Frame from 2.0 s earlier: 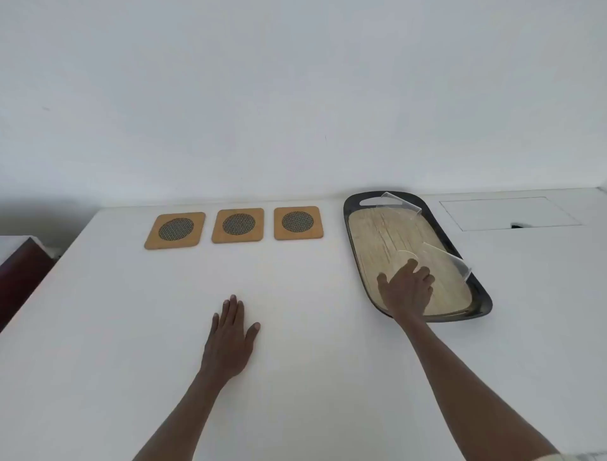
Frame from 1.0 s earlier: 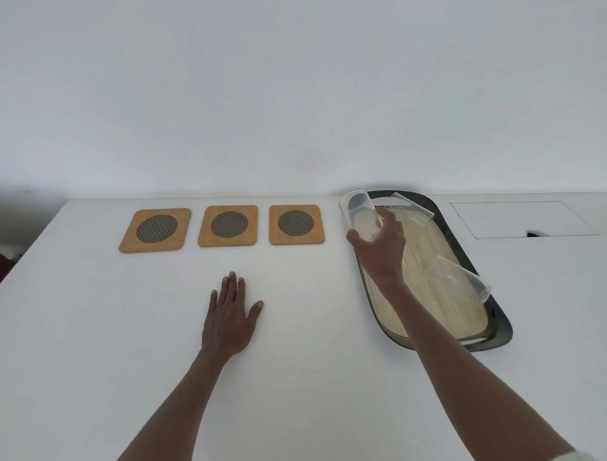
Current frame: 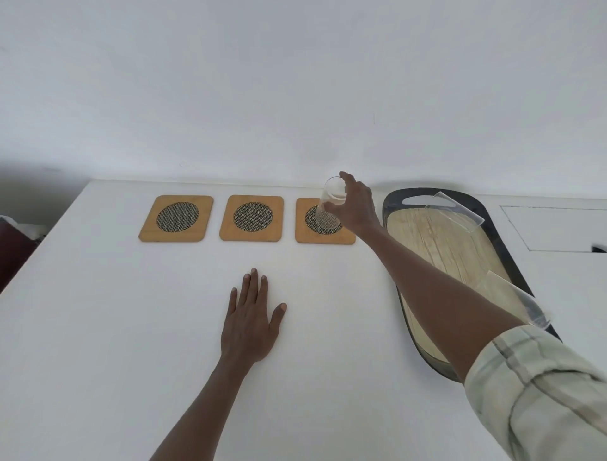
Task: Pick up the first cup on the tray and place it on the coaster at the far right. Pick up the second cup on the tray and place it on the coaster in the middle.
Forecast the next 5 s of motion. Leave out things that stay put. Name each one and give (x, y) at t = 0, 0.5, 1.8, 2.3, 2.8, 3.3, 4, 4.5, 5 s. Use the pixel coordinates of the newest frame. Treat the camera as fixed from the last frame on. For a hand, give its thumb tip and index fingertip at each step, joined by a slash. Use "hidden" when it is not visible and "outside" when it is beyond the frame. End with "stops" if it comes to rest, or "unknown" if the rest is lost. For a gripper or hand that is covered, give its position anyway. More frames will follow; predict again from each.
clear drinking glass: (514, 301) (514, 301) (514, 301) (512, 299) (506, 300) (507, 297) (525, 278) (505, 273) (408, 250)
left hand: (279, 304)/(260, 276) (279, 304)/(260, 277) (289, 308)/(271, 281) (341, 327)/(322, 293) (340, 327)/(321, 294) (340, 327)/(321, 294) (341, 328)/(322, 294) (339, 330)/(317, 293) (255, 309)/(235, 280)
right hand: (324, 204)/(343, 175) (315, 202)/(335, 176) (406, 261)/(416, 248) (501, 299)/(525, 278) (505, 327)/(529, 294) (506, 325)/(531, 295) (523, 299)/(572, 278) (503, 291)/(559, 267) (399, 266)/(439, 232)

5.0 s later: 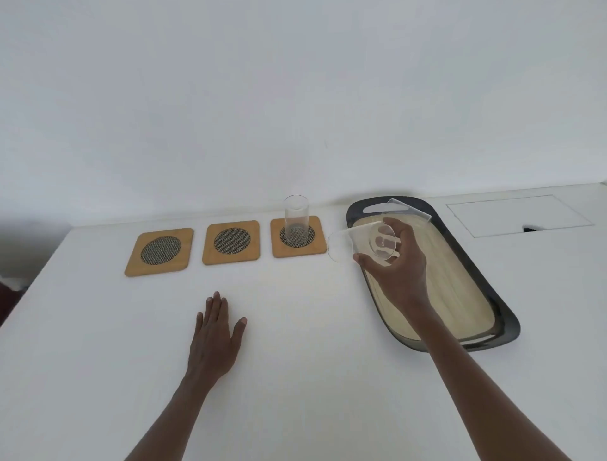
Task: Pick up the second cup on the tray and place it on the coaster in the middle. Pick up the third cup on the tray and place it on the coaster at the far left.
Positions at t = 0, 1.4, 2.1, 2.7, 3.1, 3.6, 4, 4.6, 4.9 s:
clear drinking glass: (362, 243) (223, 213) (226, 223) stops
left hand: (242, 320)/(220, 298) (187, 311)/(169, 295) (188, 311)/(169, 296) (187, 310)/(169, 295) (188, 311)/(169, 295) (214, 318)/(193, 300) (268, 312)/(247, 291) (325, 298)/(304, 276) (330, 300)/(310, 277)
right hand: (356, 256)/(381, 223) (217, 219)/(228, 189) (215, 225)/(228, 199) (209, 226)/(227, 201) (219, 207)/(238, 197) (286, 235)/(290, 239) (353, 237)/(354, 245) (417, 233)/(414, 241) (426, 226)/(427, 228)

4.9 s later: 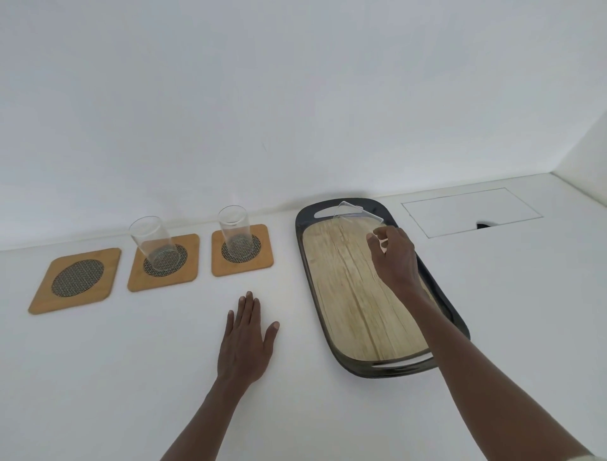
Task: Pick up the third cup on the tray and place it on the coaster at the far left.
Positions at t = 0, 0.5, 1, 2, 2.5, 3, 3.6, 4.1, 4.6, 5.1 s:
clear drinking glass: (359, 216) (359, 216) (356, 214) (348, 222) (340, 218) (338, 224) (343, 213) (322, 220) (248, 235) (133, 260)
left hand: (273, 323)/(252, 297) (272, 323)/(254, 297) (270, 322)/(254, 297) (270, 322)/(254, 298) (270, 322)/(254, 298) (270, 324)/(253, 299) (271, 324)/(253, 299) (268, 328)/(248, 303) (173, 352)/(149, 329) (67, 379)/(43, 362)
right hand: (372, 235)/(375, 236) (365, 219)/(376, 205) (361, 227)/(374, 207) (349, 237)/(364, 218) (336, 233)/(357, 219) (335, 241)/(358, 219) (335, 228)/(369, 204) (317, 229)/(352, 208) (239, 248)/(276, 209) (117, 275)/(156, 225)

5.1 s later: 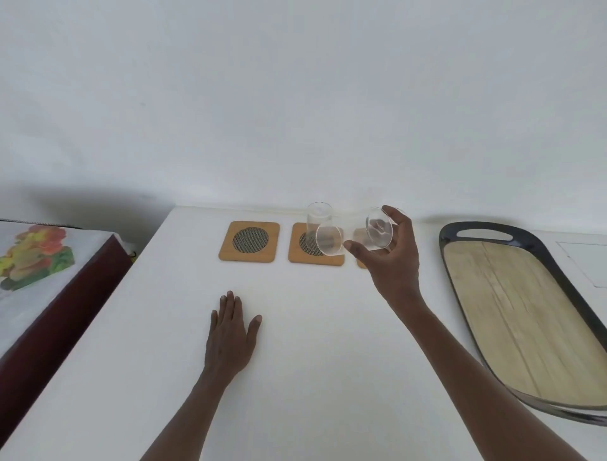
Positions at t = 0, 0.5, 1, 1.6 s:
clear drinking glass: (354, 235) (278, 219) (255, 215) (246, 221)
left hand: (256, 317)/(233, 298) (231, 306)/(210, 288) stops
right hand: (346, 244)/(382, 210) (268, 231)/(295, 196) (247, 222)/(265, 193) (235, 227)/(255, 200)

